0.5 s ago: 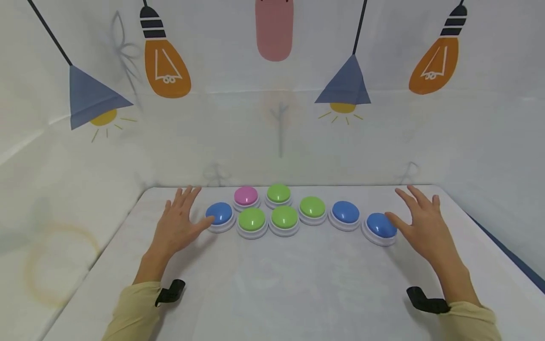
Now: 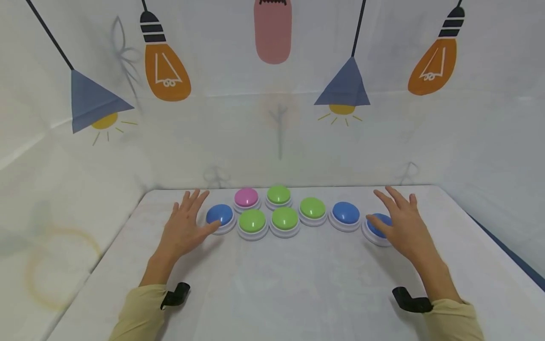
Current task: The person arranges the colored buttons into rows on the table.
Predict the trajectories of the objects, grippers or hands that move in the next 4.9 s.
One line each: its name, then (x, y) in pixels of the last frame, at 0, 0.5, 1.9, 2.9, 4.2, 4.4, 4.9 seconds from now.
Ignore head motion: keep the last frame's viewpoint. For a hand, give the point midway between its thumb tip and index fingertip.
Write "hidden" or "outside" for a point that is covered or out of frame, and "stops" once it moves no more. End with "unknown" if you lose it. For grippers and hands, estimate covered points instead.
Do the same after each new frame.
green button with white base: (252, 224) (252, 224) (252, 224) (251, 223) (254, 224) (255, 225) (259, 235)
left hand: (211, 209) (217, 213) (239, 220) (243, 233) (247, 233) (250, 233) (254, 242)
right hand: (377, 207) (353, 205) (262, 215) (252, 224) (253, 226) (257, 226) (259, 235)

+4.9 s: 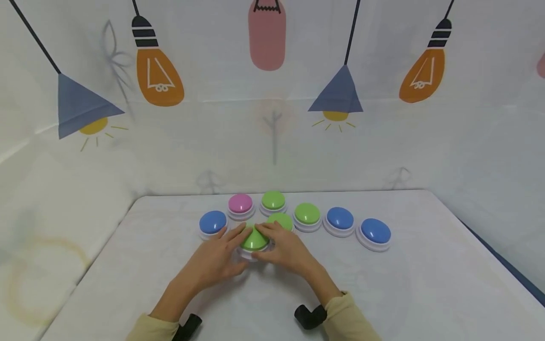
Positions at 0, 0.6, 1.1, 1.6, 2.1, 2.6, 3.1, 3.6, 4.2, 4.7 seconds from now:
green button with white base: (254, 242) (247, 254) (244, 255) stops
left hand: (249, 249) (245, 258) (244, 259) (241, 258) (240, 257) (245, 249) (260, 239) (274, 233) (278, 238) (279, 238)
right hand: (253, 242) (248, 250) (248, 253) (244, 252) (244, 252) (253, 241) (274, 226) (279, 227) stops

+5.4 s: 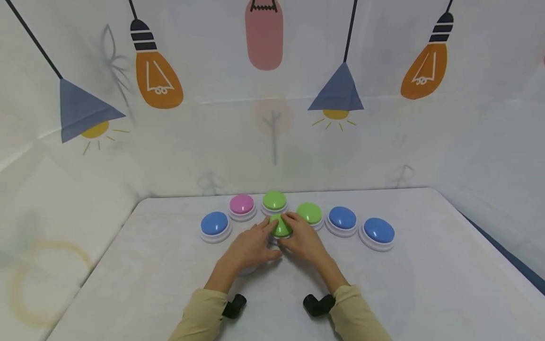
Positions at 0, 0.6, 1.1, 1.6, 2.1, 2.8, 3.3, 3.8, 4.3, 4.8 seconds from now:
green button with white base: (281, 227) (280, 228) (279, 230) (282, 233) (284, 245) (283, 255) stops
right hand: (280, 230) (280, 231) (278, 233) (280, 234) (283, 247) (281, 258) (283, 259) (284, 254) (294, 242) (304, 231)

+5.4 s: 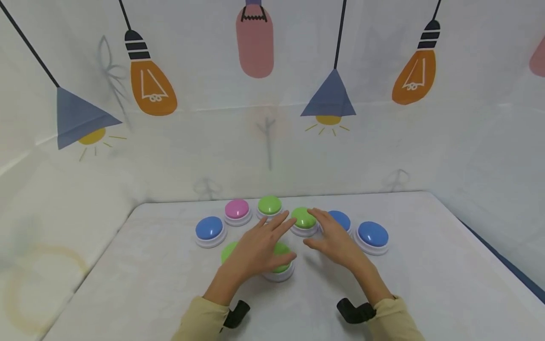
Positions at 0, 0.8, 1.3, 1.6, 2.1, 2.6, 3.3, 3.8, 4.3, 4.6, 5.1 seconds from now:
green button with white base: (303, 221) (303, 221) (303, 221) (302, 220) (302, 220) (301, 221) (303, 218) (308, 221) (311, 232) (314, 240) (318, 254)
left hand: (296, 240) (304, 224) (303, 232) (302, 234) (303, 237) (302, 235) (300, 233) (306, 238) (308, 251) (311, 261) (314, 274)
right hand: (308, 227) (307, 222) (306, 218) (302, 218) (301, 221) (300, 221) (300, 217) (305, 222) (308, 234) (311, 242) (313, 255)

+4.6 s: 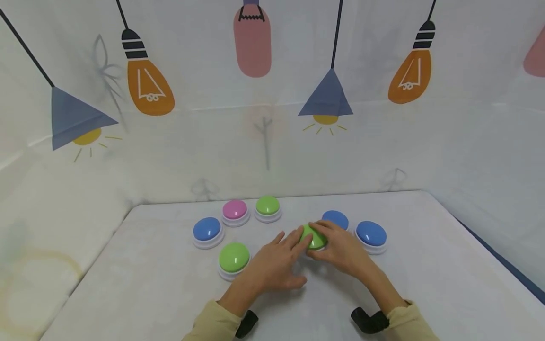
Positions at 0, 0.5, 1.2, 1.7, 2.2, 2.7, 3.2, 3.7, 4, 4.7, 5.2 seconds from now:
green button with white base: (313, 240) (317, 253) (314, 260) stops
left hand: (310, 260) (313, 273) (312, 276) (313, 277) (313, 276) (310, 267) (316, 240) (323, 225) (327, 225) unknown
right hand: (310, 241) (312, 254) (309, 264) (309, 264) (309, 263) (319, 253) (338, 231) (336, 220) (334, 219) (332, 223) (332, 219)

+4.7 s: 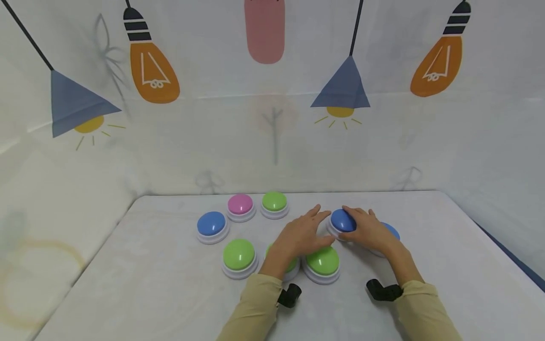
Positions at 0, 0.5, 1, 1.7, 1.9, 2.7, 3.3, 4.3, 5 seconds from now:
blue button with white base: (342, 224) (343, 221) (341, 223) (342, 226) (346, 229) (367, 251) (371, 262) stops
right hand: (343, 223) (343, 219) (341, 222) (341, 226) (345, 228) (364, 252) (369, 264) (364, 266) (364, 264)

